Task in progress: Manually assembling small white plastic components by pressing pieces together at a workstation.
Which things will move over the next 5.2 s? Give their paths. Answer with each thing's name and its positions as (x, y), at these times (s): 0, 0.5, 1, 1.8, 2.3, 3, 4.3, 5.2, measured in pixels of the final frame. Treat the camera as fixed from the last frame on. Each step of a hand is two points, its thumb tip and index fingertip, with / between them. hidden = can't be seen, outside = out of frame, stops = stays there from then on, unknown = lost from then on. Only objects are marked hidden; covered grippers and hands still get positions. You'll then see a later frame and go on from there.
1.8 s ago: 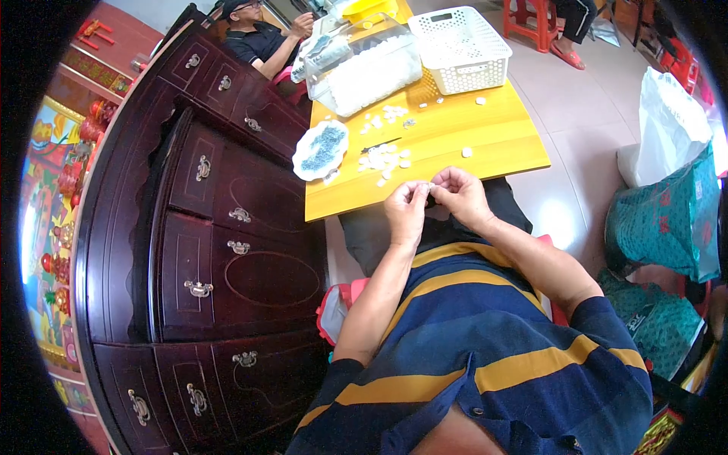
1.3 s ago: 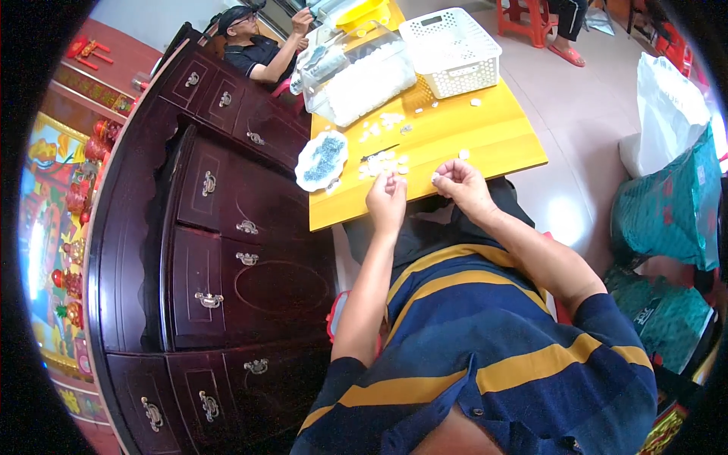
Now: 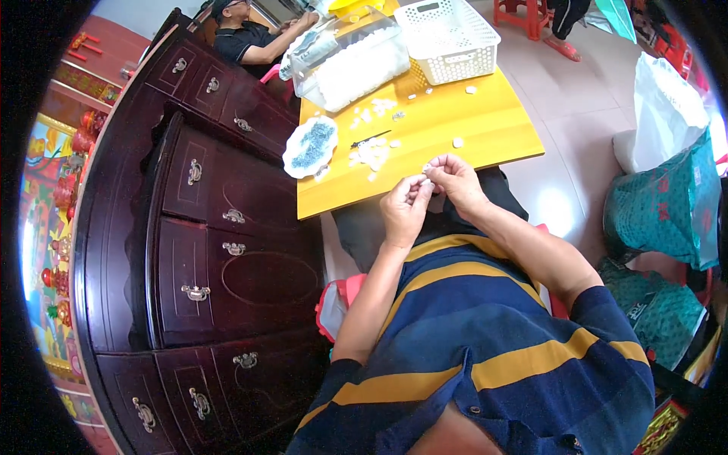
small white plastic insert: (427, 172) (422, 173) (422, 174) (417, 183) (415, 186) (413, 188) (413, 187) hidden
white oval plastic shell: (424, 182) (415, 180) (406, 179) (411, 181) (411, 185) (412, 188) (413, 187) (453, 157)
left hand: (429, 185)/(426, 177) (420, 184)/(419, 179) (406, 181)/(404, 172) (408, 184)/(408, 173) (409, 187)/(410, 176) (419, 193)/(412, 176) (417, 189)/(414, 180) (384, 184)/(379, 174)
right hand: (427, 169)/(428, 168) (423, 173)/(424, 172) (423, 173)/(424, 173) (418, 183)/(418, 182) (417, 184)/(416, 186) (418, 179)/(418, 187) (421, 181)/(416, 191) (460, 150)/(453, 157)

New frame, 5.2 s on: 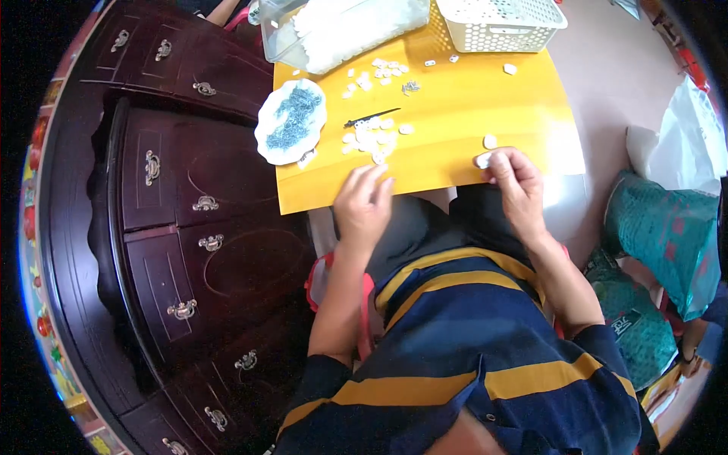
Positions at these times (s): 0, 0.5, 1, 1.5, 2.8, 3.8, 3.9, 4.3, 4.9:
white oval plastic shell: (483, 160) (510, 134) (503, 126) stops
small white plastic insert: hidden hidden (445, 177) (468, 175) (471, 169) (455, 177) (456, 177) (457, 180) (460, 174)
left hand: (390, 180)/(385, 168) (376, 181)/(373, 174) (438, 176)/(435, 170) (423, 132)/(417, 110) (440, 200)/(444, 188) (446, 171)/(449, 167) (447, 172)/(450, 168) (449, 177)/(448, 179) (406, 148)/(405, 132)
right hand: (496, 157)/(483, 161) (518, 129)/(520, 128) (453, 189)/(455, 176) (473, 171)/(474, 175) (478, 167)/(478, 169) (463, 178)/(459, 181) (462, 179)/(459, 181) (461, 181)/(460, 184) (468, 172)/(464, 175)

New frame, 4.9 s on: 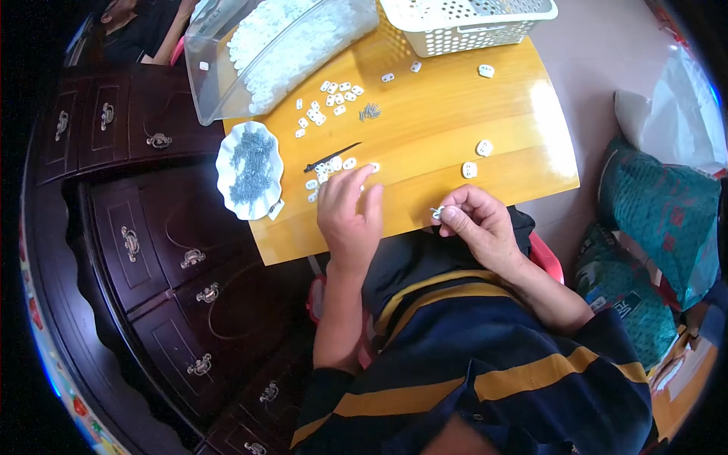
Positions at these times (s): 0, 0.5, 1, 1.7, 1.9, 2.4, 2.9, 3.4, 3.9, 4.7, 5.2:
white oval plastic shell: (374, 167) (375, 172) (401, 202) (423, 210) (417, 206) (425, 208) (432, 213) (439, 208) (444, 211) stops
left hand: (375, 187)/(370, 171) (370, 178)/(370, 169) (394, 201)/(401, 188) (420, 219)/(425, 197) (412, 215)/(415, 192) (417, 218)/(424, 197) (426, 220)/(436, 199) (444, 219)/(440, 187) (443, 217)/(443, 193) (443, 215)/(444, 197) (445, 213)/(444, 199)
right hand: (446, 211)/(442, 212) (446, 209)/(441, 212) (445, 210)/(440, 212) (449, 207)/(442, 210) (448, 208)/(442, 211) (447, 210)/(441, 213) (445, 210)/(440, 213) (447, 206)/(440, 206) (456, 194)/(443, 205) (452, 200)/(440, 210) (451, 203)/(441, 216)

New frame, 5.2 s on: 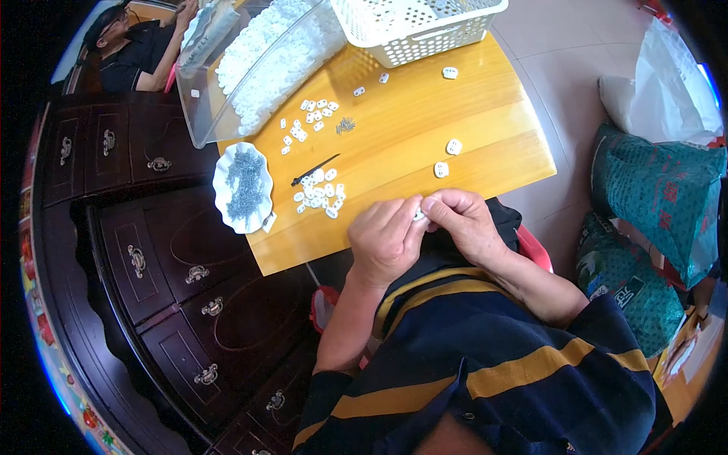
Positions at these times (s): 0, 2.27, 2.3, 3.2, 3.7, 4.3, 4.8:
white oval plastic shell: (419, 214) (449, 152) stops
small white plastic insert: hidden (340, 192) (341, 192) (421, 206) (420, 210) (415, 211) (408, 205)
left hand: (423, 212)/(419, 199) (345, 198)/(337, 186) (346, 198)/(338, 187) (414, 209)/(414, 203) (370, 156)/(352, 130) (366, 144)/(354, 127) (360, 150)/(356, 152)
right hand: (427, 203)/(419, 216) (425, 208)/(432, 223) (425, 208)/(432, 223) (427, 206)/(427, 202) (426, 207)/(428, 209) (420, 208)/(423, 210) (412, 203)/(415, 203)

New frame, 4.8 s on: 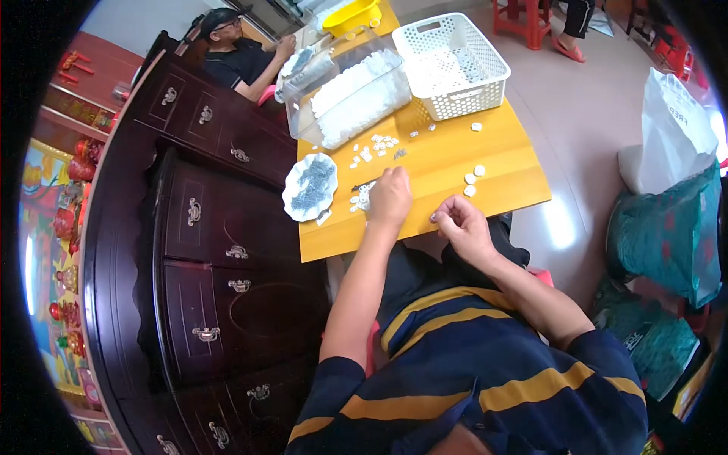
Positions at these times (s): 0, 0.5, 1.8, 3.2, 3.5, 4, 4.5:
small white plastic insert: (435, 217) (426, 237) (438, 248) (437, 245) stops
left hand: (407, 178)/(404, 180) (400, 232)/(404, 234) (425, 244)/(426, 244) (429, 245)/(432, 246) (428, 246)/(431, 247) (426, 245)/(427, 244) (424, 245)/(425, 244)
right hand: (438, 216)/(440, 217) (430, 231)/(432, 233) (439, 244)/(438, 247) (443, 244)/(440, 241) stops

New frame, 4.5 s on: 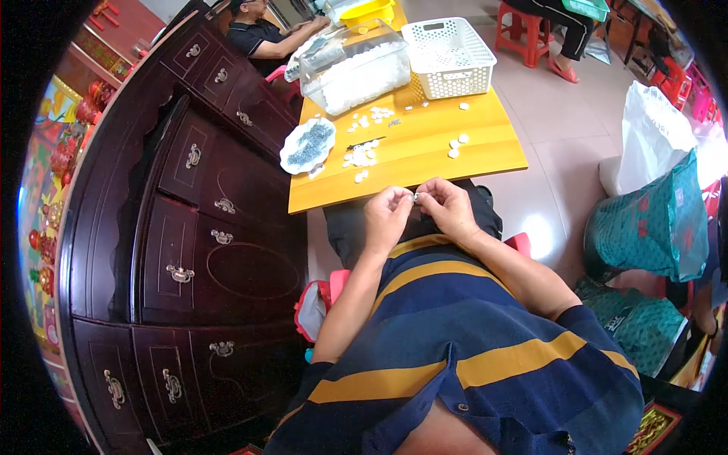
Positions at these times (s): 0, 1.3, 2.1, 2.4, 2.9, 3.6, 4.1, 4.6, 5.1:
white oval plastic shell: hidden hidden (389, 190) (396, 192) (383, 189) (401, 193) (405, 194) stops
left hand: (409, 198)/(410, 198) (356, 178)/(352, 177) (390, 193)/(391, 188) (393, 192)/(398, 189) (381, 188)/(386, 182) (395, 193)/(398, 184) (399, 197)/(402, 188) unknown

